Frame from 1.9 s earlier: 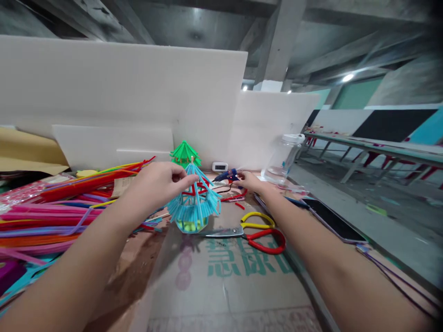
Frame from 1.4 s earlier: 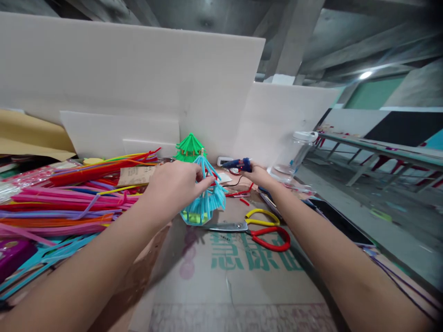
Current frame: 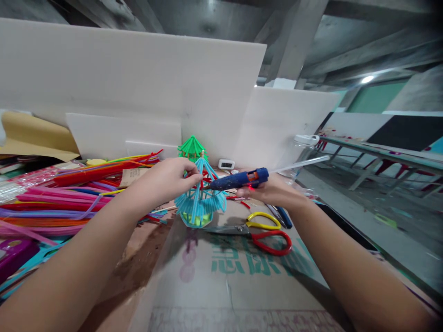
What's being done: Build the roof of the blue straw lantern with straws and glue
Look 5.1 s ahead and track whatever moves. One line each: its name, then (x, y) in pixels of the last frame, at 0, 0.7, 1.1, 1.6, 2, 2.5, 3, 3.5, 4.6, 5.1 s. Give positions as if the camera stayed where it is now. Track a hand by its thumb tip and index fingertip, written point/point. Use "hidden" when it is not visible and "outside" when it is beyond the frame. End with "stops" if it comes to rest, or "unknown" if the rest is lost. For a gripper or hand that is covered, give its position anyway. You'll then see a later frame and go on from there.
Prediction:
dark blue glue gun: (242, 180) (242, 180) (242, 179) (241, 179) (242, 179) (243, 182) (250, 168) (230, 173) stops
left hand: (202, 176)/(196, 184) (202, 176)/(195, 184) (202, 176)/(196, 183) (202, 177)/(197, 183) (203, 176)/(196, 183) (203, 176)/(196, 183) (203, 176)/(194, 185) (203, 175)/(195, 184) (202, 171)/(202, 160) (203, 173)/(204, 163)
right hand: (236, 194)/(226, 177) (235, 194)/(226, 181) (234, 195)/(227, 183) (234, 193)/(234, 186) (235, 194)/(232, 184) (238, 197)/(236, 188) (247, 174)/(249, 174) (227, 178)/(231, 178) (206, 207)/(203, 210) (211, 204)/(217, 213)

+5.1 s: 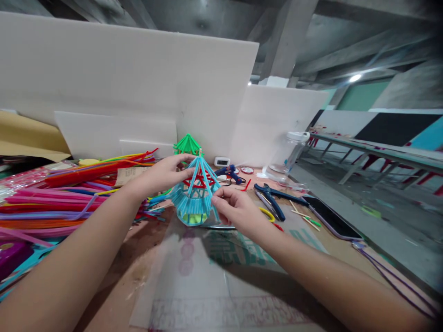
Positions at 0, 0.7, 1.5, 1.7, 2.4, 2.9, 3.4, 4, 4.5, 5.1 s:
left hand: (199, 169)/(200, 160) (196, 172)/(200, 169) (200, 175)/(205, 168) (200, 175)/(205, 168) (203, 176)/(207, 170) (200, 172)/(203, 166) (189, 158)/(190, 153) (190, 194)/(183, 167) (197, 201)/(183, 170) (197, 203)/(187, 175)
right hand: (208, 199)/(213, 208) (206, 200)/(211, 207) (208, 197)/(207, 209) (208, 196)/(207, 208) (207, 197)/(207, 208) (208, 195)/(206, 212) (238, 181)/(237, 184) (237, 183)/(230, 180) (219, 168)/(217, 170) (213, 188)/(210, 186)

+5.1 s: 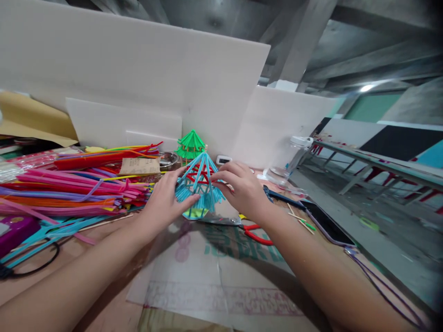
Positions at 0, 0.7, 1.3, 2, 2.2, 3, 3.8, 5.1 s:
scissors with red and yellow handles: (242, 223) (242, 223) (242, 223) (242, 223) (242, 223) (242, 223) (242, 222) (255, 199)
left hand: (198, 195)/(190, 168) (198, 195)/(189, 167) (198, 194)/(188, 167) (197, 192)/(185, 166) (197, 193)/(186, 166) (191, 189)/(185, 165) (181, 182)/(178, 165) (188, 193)/(184, 168)
right hand: (215, 182)/(211, 180) (211, 183)/(211, 181) (212, 182)/(214, 183) (208, 185)/(214, 197) (206, 185)/(207, 197) (216, 185)/(218, 200) (258, 227)/(238, 214) (255, 213)/(246, 199)

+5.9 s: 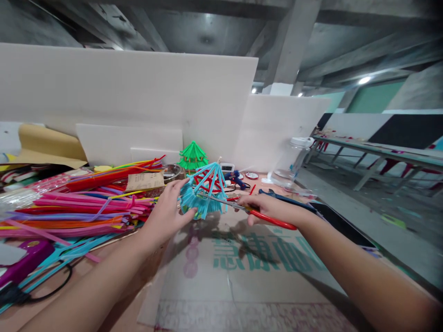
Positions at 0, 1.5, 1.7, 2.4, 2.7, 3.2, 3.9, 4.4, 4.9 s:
blue straw lantern: (205, 191) (197, 188) (197, 186) (200, 186) (205, 187) (204, 182) stops
scissors with red and yellow handles: (248, 209) (238, 217) (242, 213) stops
short blue straw piece: hidden (167, 293) (167, 293) (217, 243) stops
left hand: (194, 208)/(189, 180) (188, 202)/(181, 180) (188, 201)/(181, 180) (201, 193)/(189, 170) (196, 194)/(192, 168) (195, 170)/(195, 170) (206, 177)/(206, 167) (204, 177)/(202, 178) (174, 132)/(168, 145)
right hand: (242, 224)/(236, 216) (241, 218)/(233, 216) (203, 263)/(200, 250) (221, 229)/(222, 232) (232, 223)/(232, 222) (230, 227)/(226, 225) stops

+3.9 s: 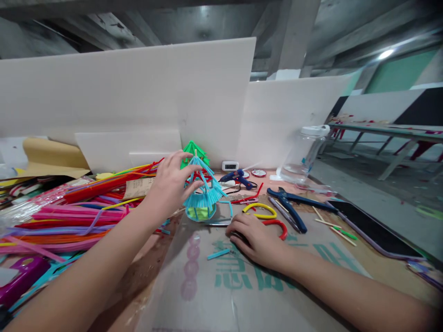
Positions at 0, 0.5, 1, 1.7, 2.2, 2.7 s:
left hand: (202, 182)/(201, 169) (199, 181)/(197, 182) (148, 134)/(146, 150) (195, 190)/(195, 181) (190, 186)/(190, 182) (172, 156)/(174, 171)

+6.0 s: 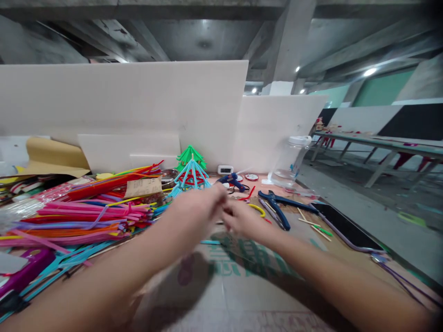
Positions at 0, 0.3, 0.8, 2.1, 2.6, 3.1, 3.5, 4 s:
blue straw lantern: (192, 182) (192, 182) (192, 190) stops
left hand: (221, 211)/(226, 209) (175, 176)/(180, 174) (178, 188)/(172, 185) (184, 187)/(177, 186) (193, 189)/(193, 184) (193, 189)/(192, 187) (181, 172)/(182, 179) (184, 195)/(187, 195)

